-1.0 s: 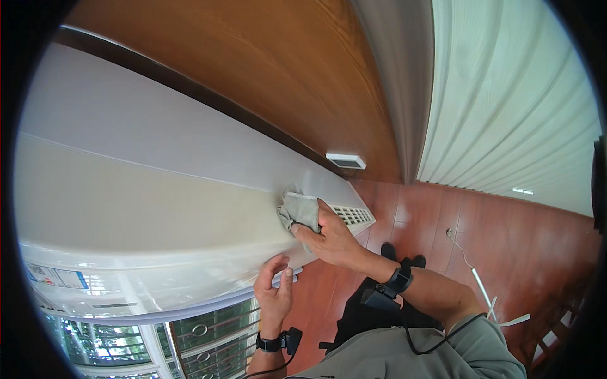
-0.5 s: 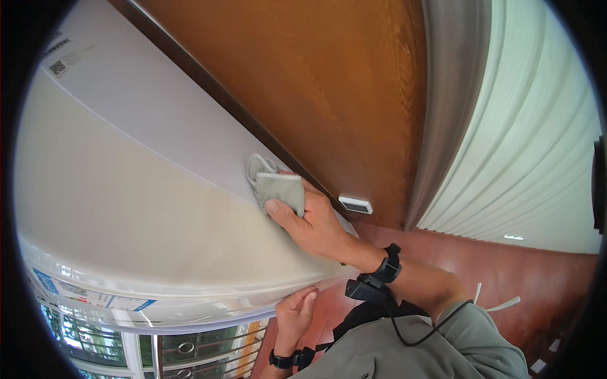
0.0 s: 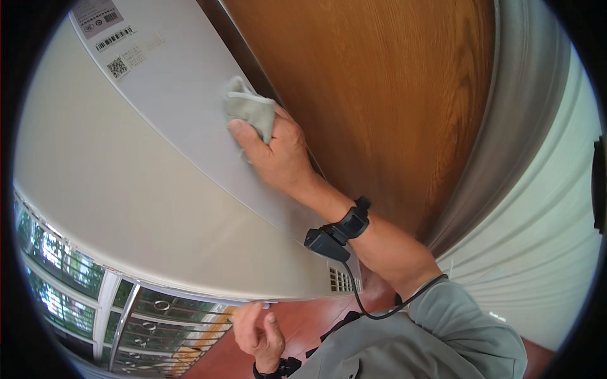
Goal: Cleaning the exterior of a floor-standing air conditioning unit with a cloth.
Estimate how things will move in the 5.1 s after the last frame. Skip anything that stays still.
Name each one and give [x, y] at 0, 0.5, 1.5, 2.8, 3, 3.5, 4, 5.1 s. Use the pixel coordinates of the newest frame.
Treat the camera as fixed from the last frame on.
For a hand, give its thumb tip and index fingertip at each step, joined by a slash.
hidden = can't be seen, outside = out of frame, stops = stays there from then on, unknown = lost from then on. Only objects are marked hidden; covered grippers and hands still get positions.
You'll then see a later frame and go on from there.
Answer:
gray cleaning cloth: [249, 112] [328, 222] [174, 59] [133, 194] [155, 112] [316, 202] [331, 220] [338, 247]
left hand: [271, 313]/[260, 305] [277, 306]/[234, 306] [291, 294]/[246, 293] [295, 285]/[248, 294] [294, 288]/[247, 294] [289, 293]/[242, 302] unknown
right hand: [239, 132]/[240, 121] [319, 214]/[322, 222] [167, 85]/[174, 55] [157, 252]/[113, 176] [169, 167]/[153, 90] [309, 204]/[313, 201] [323, 211]/[331, 217] [327, 248]/[332, 253]

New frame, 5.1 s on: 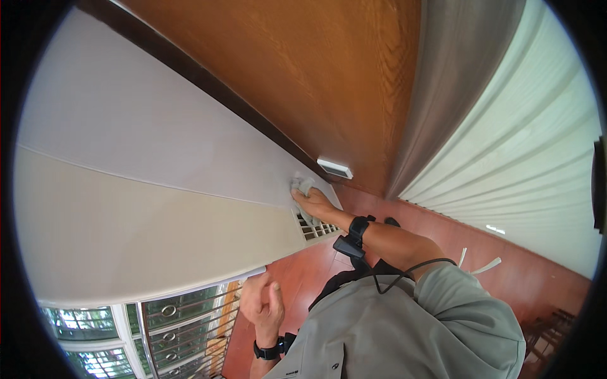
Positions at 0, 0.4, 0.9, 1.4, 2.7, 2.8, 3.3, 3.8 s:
gray cleaning cloth: [303, 189] [312, 221] [303, 229] [317, 228] [299, 165] [288, 149] [285, 163] [327, 235]
left hand: [272, 283]/[263, 276] [297, 270]/[292, 258] [291, 261]/[286, 256] [288, 267]/[282, 265] [280, 267]/[281, 270] [280, 268]/[282, 269] [283, 263]/[285, 268] [293, 264]/[292, 263]
right hand: [291, 193]/[300, 197] [306, 226]/[306, 226] [300, 238]/[296, 227] [312, 223]/[314, 221] [294, 170]/[300, 176] [285, 156]/[289, 160] [282, 171]/[281, 164] [322, 238]/[327, 241]

